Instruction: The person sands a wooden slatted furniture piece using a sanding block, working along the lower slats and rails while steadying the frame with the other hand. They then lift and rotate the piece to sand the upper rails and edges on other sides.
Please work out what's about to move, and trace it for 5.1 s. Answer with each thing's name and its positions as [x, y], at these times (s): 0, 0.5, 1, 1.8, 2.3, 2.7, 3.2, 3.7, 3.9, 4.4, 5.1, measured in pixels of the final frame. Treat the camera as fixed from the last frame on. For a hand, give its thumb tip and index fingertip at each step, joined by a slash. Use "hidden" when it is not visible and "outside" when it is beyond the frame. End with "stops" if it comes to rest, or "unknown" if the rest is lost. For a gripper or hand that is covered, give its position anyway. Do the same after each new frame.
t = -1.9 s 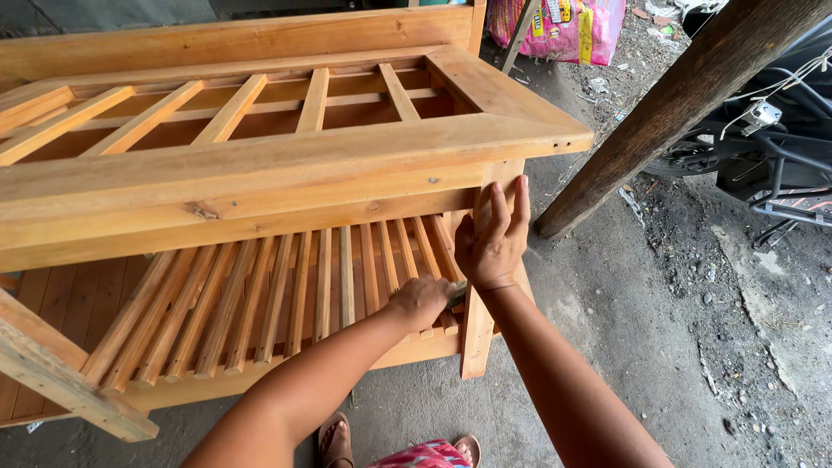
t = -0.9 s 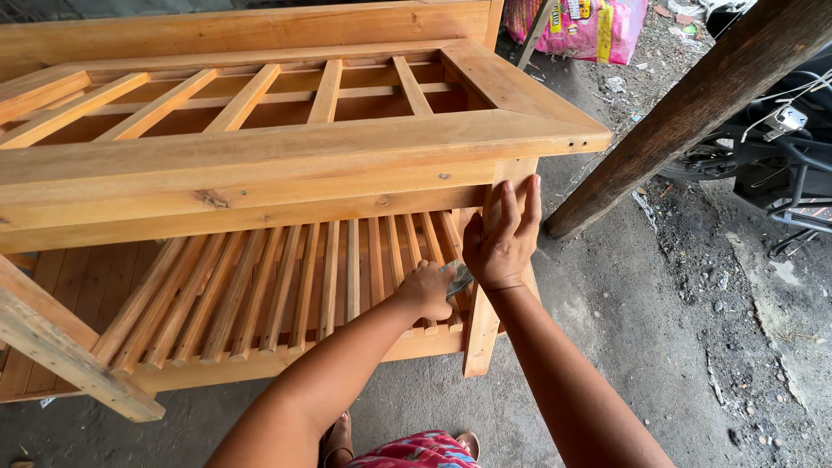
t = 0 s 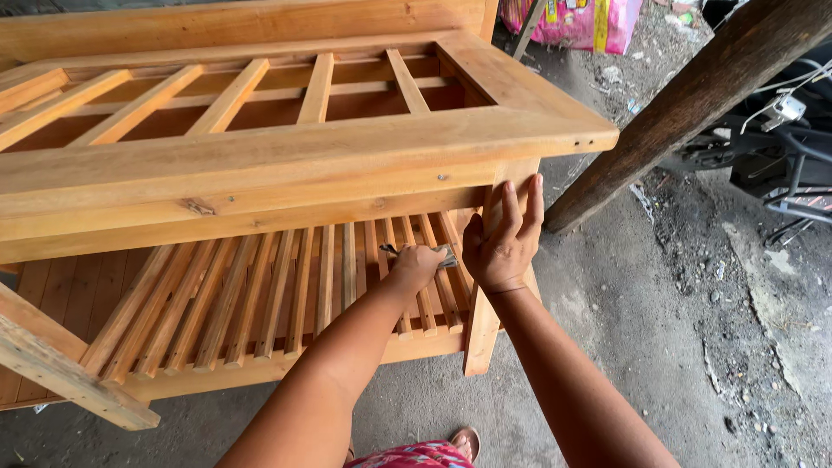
folded gray sandpaper: [445, 256] [428, 278] [404, 272] [409, 290] [402, 267] [403, 244] [402, 275] [408, 319] [449, 344] [443, 357] [456, 342]
left hand: [446, 251]/[435, 263] [443, 294]/[437, 294] [449, 277]/[448, 286] [449, 303]/[447, 303] [444, 290]/[445, 293] [439, 275]/[439, 278] [446, 287]/[446, 289] [452, 338]/[453, 338] [436, 357]/[442, 340] [458, 319]/[453, 309] [443, 332]/[447, 324]

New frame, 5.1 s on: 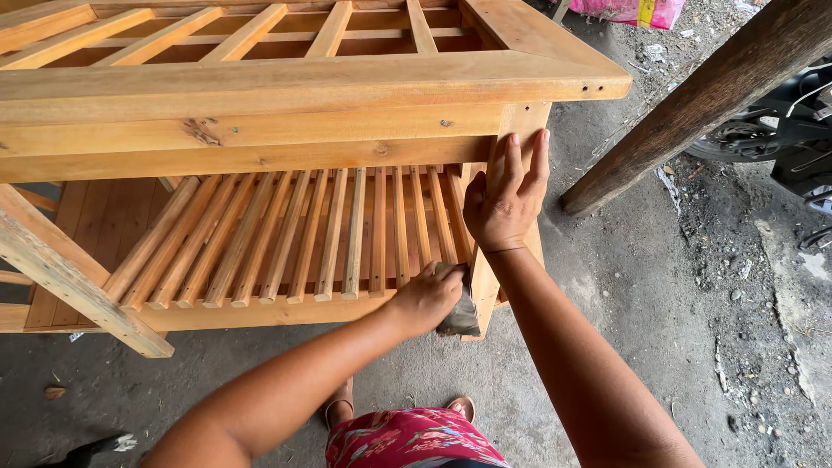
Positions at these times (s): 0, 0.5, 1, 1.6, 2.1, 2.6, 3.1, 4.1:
folded gray sandpaper: [458, 307] [453, 294] [452, 316] [462, 283] [472, 306] [448, 303] [469, 289] [457, 274]
left hand: [446, 296]/[450, 289] [451, 287]/[446, 288] [444, 287]/[449, 290] [461, 298]/[454, 266] [468, 317]/[445, 266] [437, 311]/[445, 279] [456, 298]/[446, 264] [458, 307]/[445, 265]

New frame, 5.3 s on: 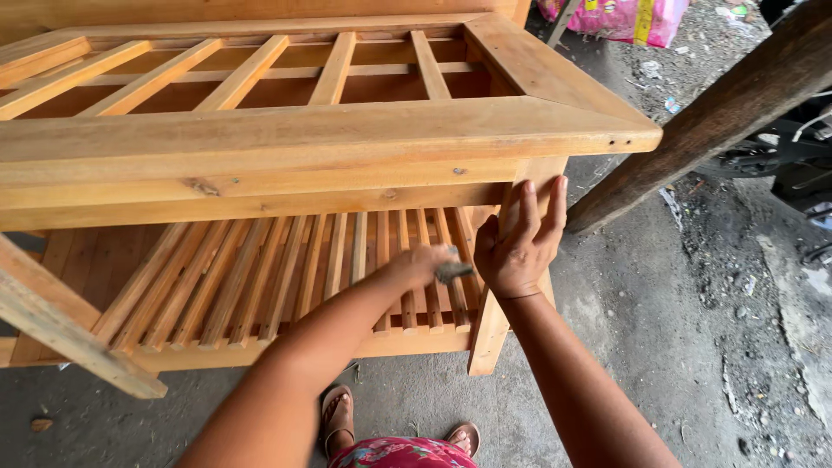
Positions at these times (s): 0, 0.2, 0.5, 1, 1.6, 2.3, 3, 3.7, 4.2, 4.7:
folded gray sandpaper: [452, 269] [457, 282] [453, 296] [449, 316] [457, 288] [455, 281] [458, 341] [450, 290] [454, 297] [440, 247]
left hand: [443, 273]/[449, 276] [448, 284]/[453, 287] [450, 286]/[459, 286] [444, 303]/[465, 296] [451, 272]/[459, 277] [455, 263]/[466, 269] [452, 320]/[455, 329] [450, 278]/[461, 281] [438, 303]/[454, 273] [429, 270]/[438, 247]
right hand: [501, 218]/[532, 184] [501, 220]/[532, 184] [500, 220]/[531, 185] [498, 220]/[527, 184] [495, 222]/[516, 184] [490, 226]/[510, 188] [493, 221]/[509, 182] [486, 221]/[515, 181] stops

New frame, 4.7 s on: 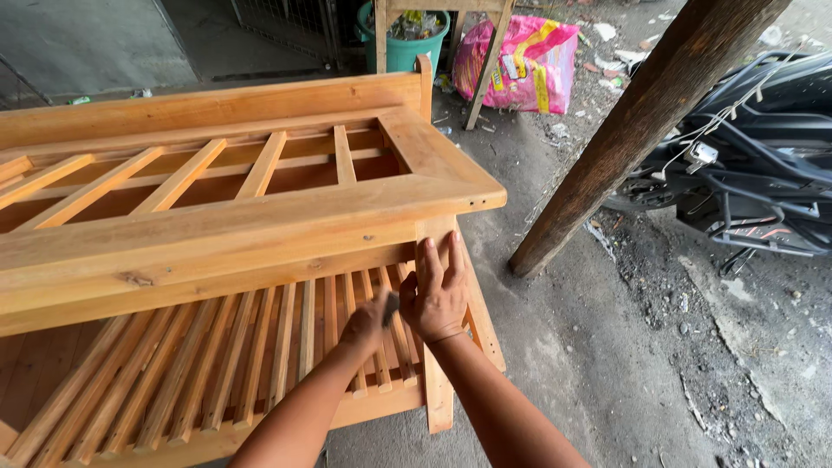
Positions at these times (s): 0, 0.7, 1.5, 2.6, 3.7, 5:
folded gray sandpaper: [390, 307] [402, 302] [421, 371] [418, 366] [440, 324] [402, 319]
left hand: [381, 331]/[388, 307] [392, 329]/[396, 296] [418, 387]/[416, 353] [415, 386]/[419, 363] [438, 327]/[434, 310] [400, 310]/[360, 323]
right hand: [416, 277]/[431, 239] [424, 275]/[442, 239] [426, 273]/[440, 238] [427, 271]/[442, 236] [444, 276]/[432, 243] [421, 322]/[386, 320]

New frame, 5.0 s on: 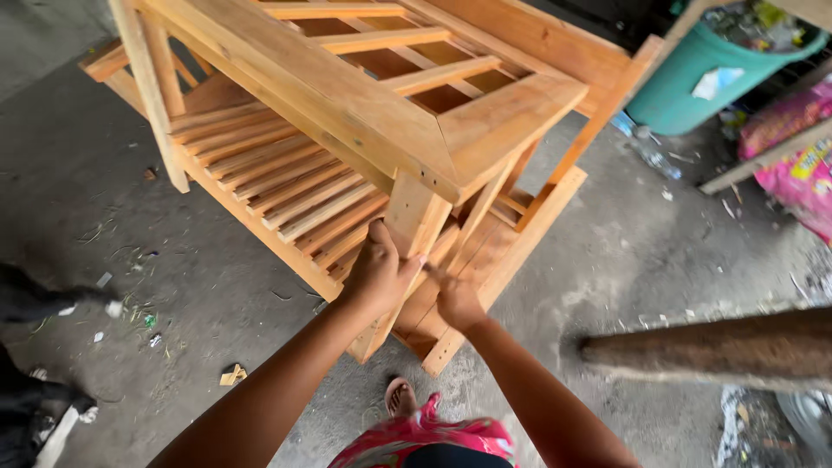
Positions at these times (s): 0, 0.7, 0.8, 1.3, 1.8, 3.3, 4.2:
left hand: [422, 257]/[388, 236] [404, 275]/[368, 252] [404, 274]/[368, 252] [402, 277]/[361, 255] [399, 275]/[358, 245] [415, 271]/[376, 247] [421, 272]/[378, 241]
right hand: [444, 289]/[421, 259] [417, 291]/[405, 277] [413, 258]/[415, 267] [417, 274]/[411, 256] [410, 302]/[393, 283] [433, 271]/[415, 263] [438, 277]/[426, 254]

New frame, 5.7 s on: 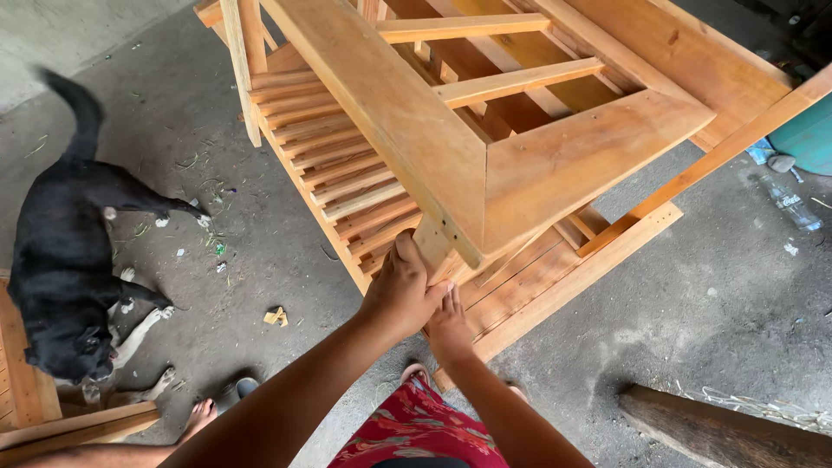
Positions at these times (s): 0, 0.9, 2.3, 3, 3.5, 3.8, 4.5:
left hand: [448, 284]/[414, 249] [453, 286]/[418, 250] [449, 290]/[410, 246] [449, 288]/[414, 252] [460, 272]/[414, 243] [462, 263]/[409, 235] [455, 264]/[402, 232]
right hand: [445, 297]/[447, 263] [478, 276]/[481, 263] [464, 247]/[469, 236] [465, 215]/[469, 202] [445, 227]/[444, 209] [446, 236]/[444, 217] [440, 215]/[438, 196]

